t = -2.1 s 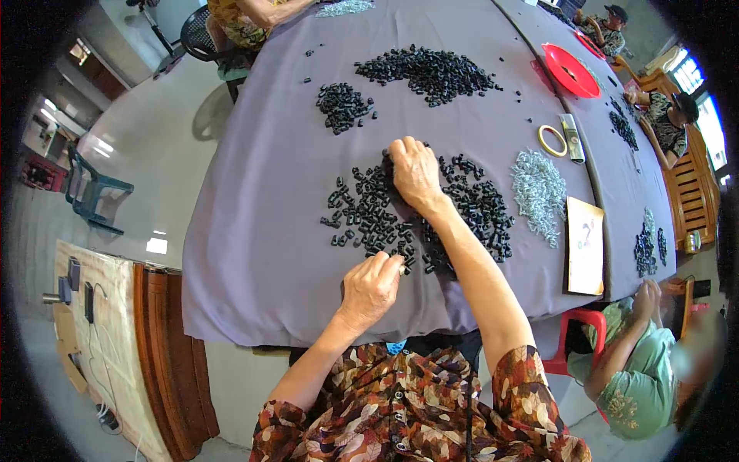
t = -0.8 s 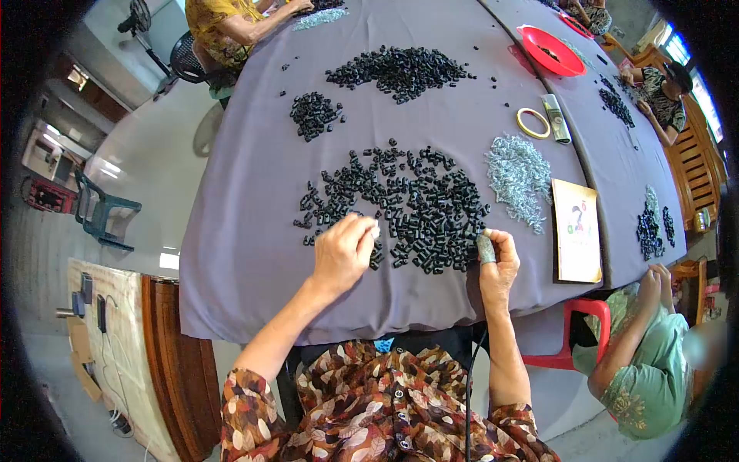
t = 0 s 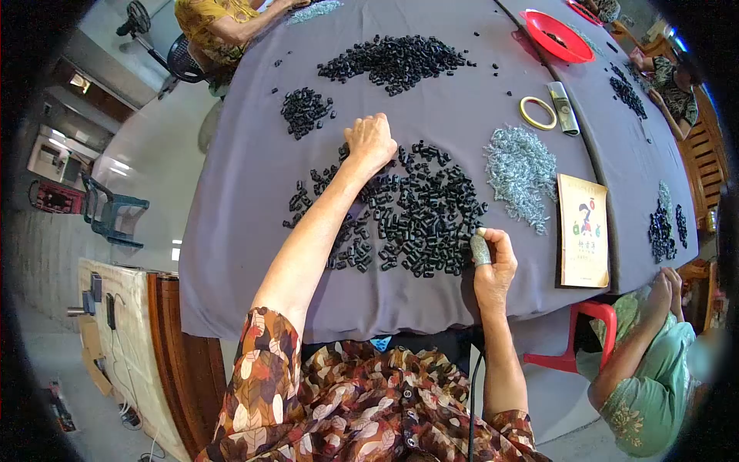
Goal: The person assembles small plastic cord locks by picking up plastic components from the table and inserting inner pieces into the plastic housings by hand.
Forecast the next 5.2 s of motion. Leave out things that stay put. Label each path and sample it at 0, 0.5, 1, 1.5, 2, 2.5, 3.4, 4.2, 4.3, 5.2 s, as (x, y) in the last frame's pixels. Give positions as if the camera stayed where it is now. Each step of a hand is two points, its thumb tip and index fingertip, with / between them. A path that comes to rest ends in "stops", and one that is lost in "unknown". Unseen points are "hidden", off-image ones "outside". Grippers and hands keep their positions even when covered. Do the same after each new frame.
black plastic cord lock housing: hidden hidden hidden hidden (328, 257) (336, 279) (371, 296) (375, 293) (375, 293) (367, 296)
pile of black plastic housings: (393, 210) (393, 210) (383, 201) (386, 204) (379, 206) (373, 211) stops
left hand: (384, 136)/(381, 128) (396, 220)/(391, 214) (387, 267)/(391, 263) (343, 270)/(343, 263) (330, 263)/(325, 257) (331, 279)/(329, 275) (371, 299)/(363, 278) (367, 291)/(372, 285) (367, 289)/(371, 284) (358, 296)/(363, 290)
right hand: (477, 241)/(480, 234) (477, 241)/(480, 234) (444, 208)/(441, 198) (401, 191)/(395, 186) (374, 201)/(367, 194) (393, 260)/(391, 251) (388, 298)/(390, 290) (391, 303)/(387, 294) (391, 303)/(385, 293) (371, 306)/(374, 295)

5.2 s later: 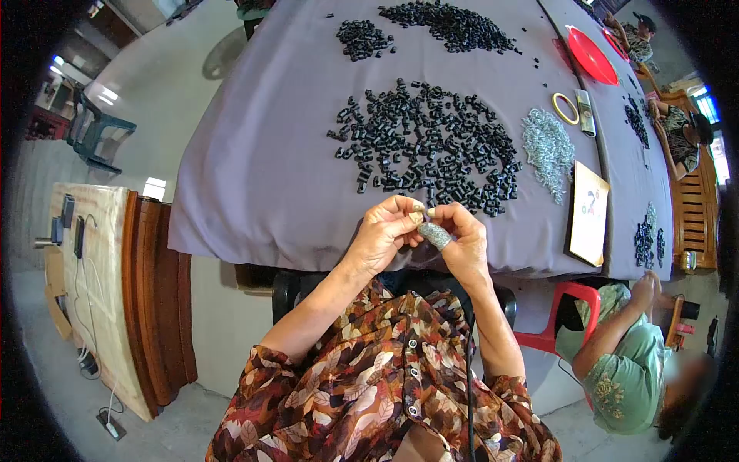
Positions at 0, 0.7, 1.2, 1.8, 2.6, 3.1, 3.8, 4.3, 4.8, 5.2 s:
black plastic cord lock housing: (424, 215) (409, 203) (408, 208) (409, 209) (412, 211) stops
left hand: (416, 214)/(421, 208) (399, 201)/(404, 198) (398, 205)/(402, 202) (400, 206)/(403, 203) (402, 210)/(408, 205) unknown
right hand: (425, 226)/(431, 216) (454, 194)/(450, 184) (434, 189)/(433, 176) (449, 199)/(446, 187) (461, 183)/(466, 175) (453, 232)/(446, 215) (438, 201)/(431, 175) (420, 196)/(409, 169) (438, 211)/(422, 188) (423, 181)/(438, 142)

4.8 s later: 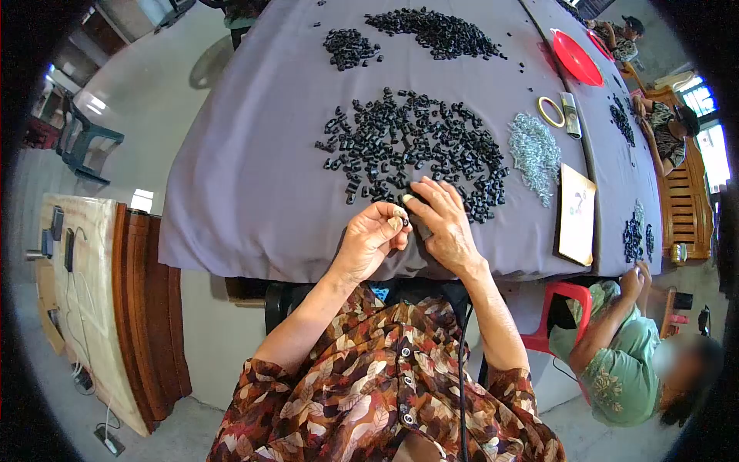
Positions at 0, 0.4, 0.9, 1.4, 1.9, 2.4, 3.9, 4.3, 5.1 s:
left hand: (396, 219)/(399, 214) (398, 220)/(402, 215) (397, 219)/(401, 214) (398, 220)/(402, 215) (398, 221)/(401, 217) (396, 220)/(400, 216) (401, 223)/(405, 214) (406, 223)/(408, 218) (410, 226)/(412, 223)
right hand: (427, 219)/(412, 197) (413, 190)/(427, 150) (421, 189)/(438, 152) (445, 180)/(461, 151) (463, 144)/(451, 134) (462, 147)/(452, 135) (436, 220)/(429, 213) (424, 227)/(426, 219) (419, 232)/(424, 229)

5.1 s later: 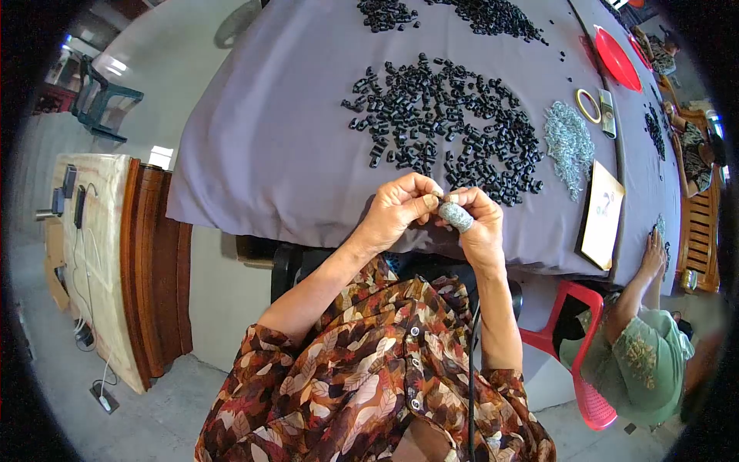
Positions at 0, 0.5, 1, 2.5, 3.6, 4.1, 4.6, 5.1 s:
black plastic cord lock housing: (440, 202) (442, 208) (443, 217) hidden (444, 204) stops
left hand: (436, 198)/(438, 195) (437, 208)/(436, 205) (439, 216)/(440, 214) (441, 202)/(438, 189) (432, 195)/(438, 196) stops
right hand: (445, 206)/(450, 203) (444, 211)/(452, 211) (441, 220)/(451, 216) (433, 219)/(437, 199) (433, 145)/(468, 105) (462, 134)/(488, 101) (568, 170)/(572, 163) (557, 178)/(561, 173)

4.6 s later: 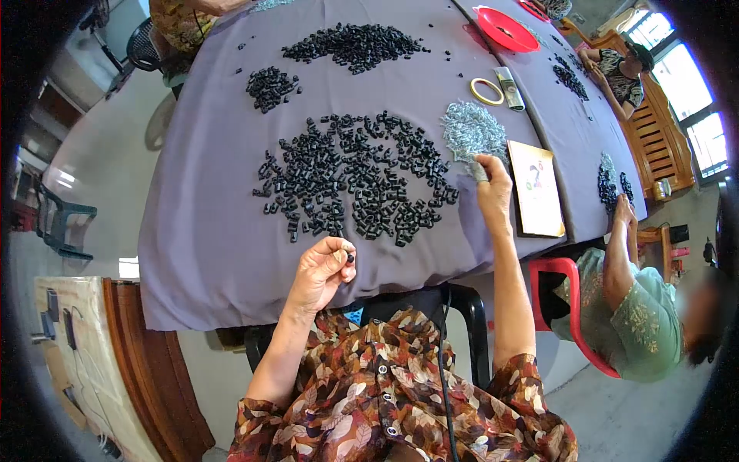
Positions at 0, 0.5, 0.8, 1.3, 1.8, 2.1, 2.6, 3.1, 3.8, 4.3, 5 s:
black plastic cord lock housing: (350, 258) (350, 257) (350, 258) (342, 253) (288, 255) (260, 255) (221, 256) stops
black plastic cord lock housing: hidden hidden hidden hidden hidden hidden hidden (310, 229) (350, 246) stops
left hand: (340, 254)/(347, 250) (340, 254)/(347, 248) (340, 252)/(346, 248) (334, 256)/(336, 249) (222, 257)/(218, 254) (224, 248)/(222, 243) (318, 231)/(317, 219) (314, 230)/(311, 224) (344, 249)/(349, 236) stops
right hand: (476, 167)/(478, 159) (472, 178)/(474, 171) (473, 178)/(474, 172) (465, 185)/(465, 177) (467, 186)/(466, 178) (464, 188)/(465, 180) (462, 190)/(464, 180) (465, 189)/(464, 180) (375, 248)/(371, 235) (373, 257)/(365, 241) (375, 260)/(363, 245)

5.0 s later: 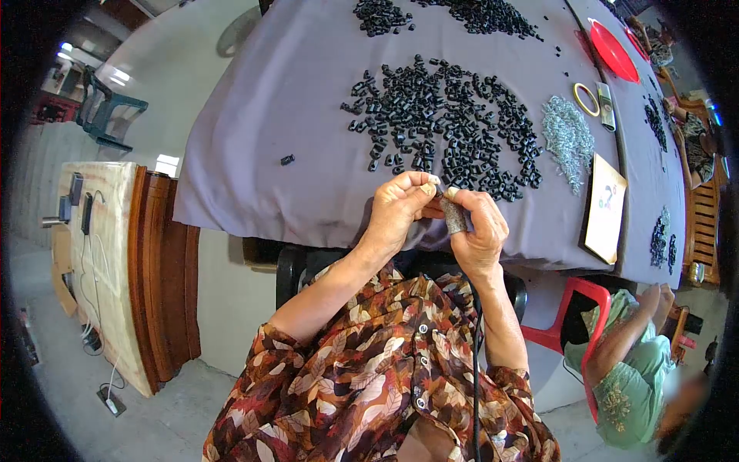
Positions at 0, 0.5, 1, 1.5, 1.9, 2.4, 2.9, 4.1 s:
right hand: (458, 212)/(456, 192) (457, 210)/(455, 194) (446, 206)/(452, 192) (448, 148)/(468, 110) (430, 175)/(429, 128) (454, 169)/(445, 148) (484, 118)/(477, 107) (470, 199)/(471, 192)

